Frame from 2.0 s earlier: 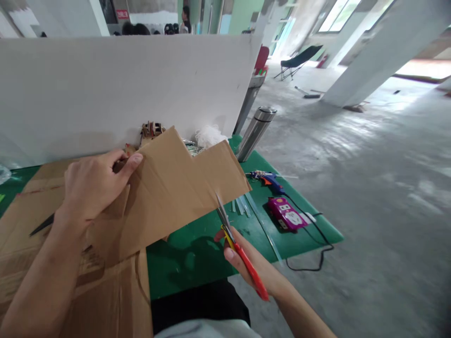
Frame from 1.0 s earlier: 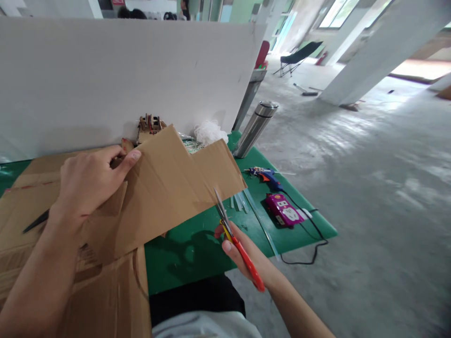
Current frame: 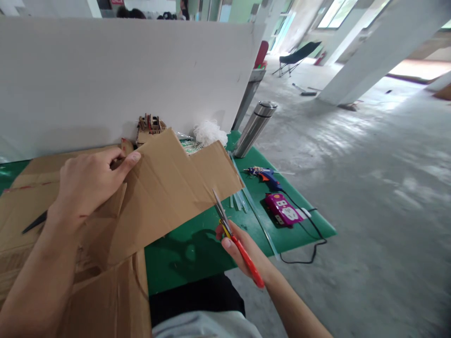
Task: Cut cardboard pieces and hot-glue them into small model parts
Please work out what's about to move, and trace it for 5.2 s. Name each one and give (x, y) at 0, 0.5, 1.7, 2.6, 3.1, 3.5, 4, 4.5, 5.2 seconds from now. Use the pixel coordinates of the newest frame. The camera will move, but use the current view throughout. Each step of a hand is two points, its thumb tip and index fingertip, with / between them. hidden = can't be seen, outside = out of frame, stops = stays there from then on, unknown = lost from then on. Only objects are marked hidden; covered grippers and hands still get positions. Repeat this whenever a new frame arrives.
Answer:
red and yellow scissors: (228, 231) (231, 234) (231, 234) (231, 234) (228, 231) (220, 228) (219, 226) stops
left hand: (138, 156)/(125, 165) (138, 156)/(124, 166) (138, 156)/(124, 165) (138, 158)/(123, 166) (136, 157)/(123, 166) (140, 161)/(123, 168) (141, 162)/(124, 169) stops
right hand: (221, 239)/(219, 238) (219, 236)/(222, 235) (218, 236)/(225, 239) (216, 235)/(230, 241) (214, 232)/(229, 239) (207, 231)/(223, 237) (208, 229)/(220, 236) (209, 227)/(215, 233) (206, 225)/(220, 233)

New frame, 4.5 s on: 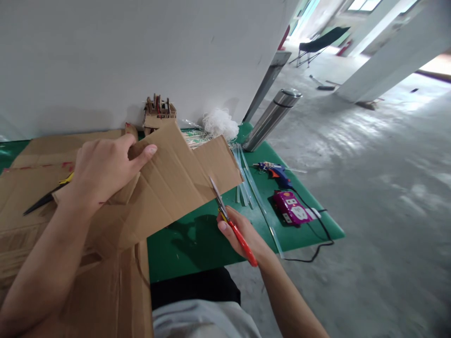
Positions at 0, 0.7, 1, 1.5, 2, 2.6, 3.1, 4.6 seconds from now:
right hand: (216, 221)/(222, 227) (213, 219)/(226, 227) (211, 218)/(226, 227) (211, 219)/(226, 227) (209, 217)/(224, 225) (207, 218)/(224, 225) (208, 214)/(224, 224) (214, 218)/(217, 218)

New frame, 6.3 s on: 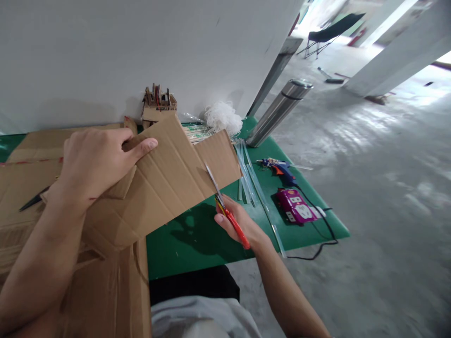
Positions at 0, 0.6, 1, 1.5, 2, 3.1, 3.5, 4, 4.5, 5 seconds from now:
right hand: (213, 216)/(222, 217) (219, 219)/(222, 217) (212, 212)/(226, 217) (214, 213)/(221, 217) (212, 211)/(225, 216) (209, 209)/(224, 215) (209, 208)/(224, 215) (207, 207)/(224, 214) (207, 208)/(225, 215) (211, 210)/(223, 216)

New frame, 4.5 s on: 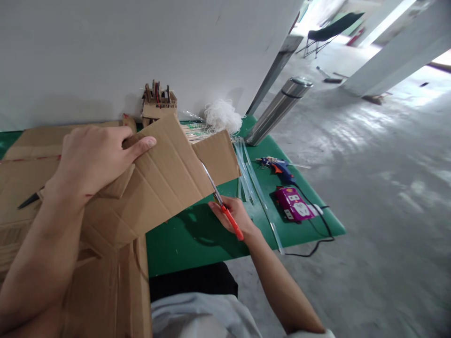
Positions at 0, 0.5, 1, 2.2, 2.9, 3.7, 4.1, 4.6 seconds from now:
notched cardboard sheet: (156, 176) (158, 174) (157, 176) (134, 165) (143, 171) (151, 177) (158, 180) (134, 164)
left hand: (153, 141)/(122, 155) (153, 138)/(122, 154) (153, 138)/(126, 155) (121, 116)/(102, 139) (135, 127)/(115, 135) (146, 136)/(117, 149) (152, 141)/(122, 155) (123, 122)/(98, 136)
right hand: (207, 206)/(224, 213) (211, 208)/(223, 214) (219, 214)/(216, 215) (230, 221)/(218, 216) (234, 221)/(219, 219) (233, 223)/(215, 219) (226, 217)/(217, 213) (219, 212)/(219, 206)

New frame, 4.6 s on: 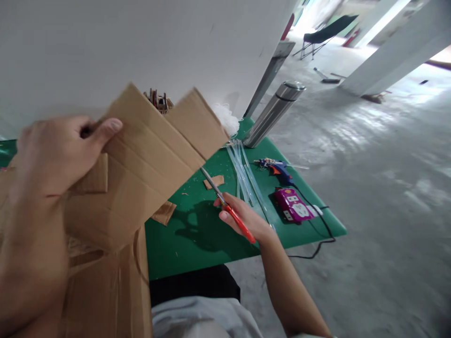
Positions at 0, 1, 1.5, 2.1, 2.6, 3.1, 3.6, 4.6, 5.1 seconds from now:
red and yellow scissors: (225, 204) (216, 180) stops
notched cardboard sheet: (133, 169) (114, 202) (100, 210) (82, 221) stops
small L-shaped cardboard part: (164, 212) (164, 212) (164, 212) (164, 205) (192, 176) (183, 181) (184, 181) (185, 190) (185, 191)
left hand: (122, 130)/(99, 143) (128, 171)/(108, 165) unknown
right hand: (217, 214)/(217, 209) (210, 186)/(219, 182) (218, 184)/(219, 178) (167, 223)/(170, 201) (191, 186)/(192, 183) (197, 189)/(194, 188) (196, 192)/(192, 191) (183, 212)/(191, 177) (185, 210)/(191, 178)

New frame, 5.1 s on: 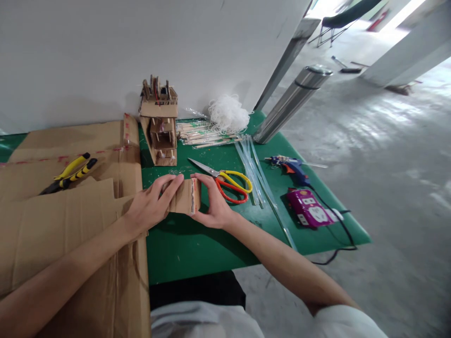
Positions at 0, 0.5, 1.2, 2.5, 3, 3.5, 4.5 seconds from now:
small L-shaped cardboard part: (186, 195) (187, 197) (188, 197) (205, 170) (204, 173) (205, 169) (196, 179)
small cardboard square: hidden hidden hidden hidden (158, 206) (181, 224) (176, 191)
left hand: (168, 196)/(180, 176) (180, 205)/(181, 174) (177, 206)/(180, 173) (179, 194)/(179, 185) (155, 162)/(160, 178) (178, 187)/(179, 186) (179, 204)/(176, 172)
right hand: (188, 212)/(194, 177) (187, 214)/(196, 178) (187, 211)/(197, 178) (221, 176)/(203, 169) (218, 168)/(195, 173) (215, 165)/(200, 170) (200, 175)/(197, 176)

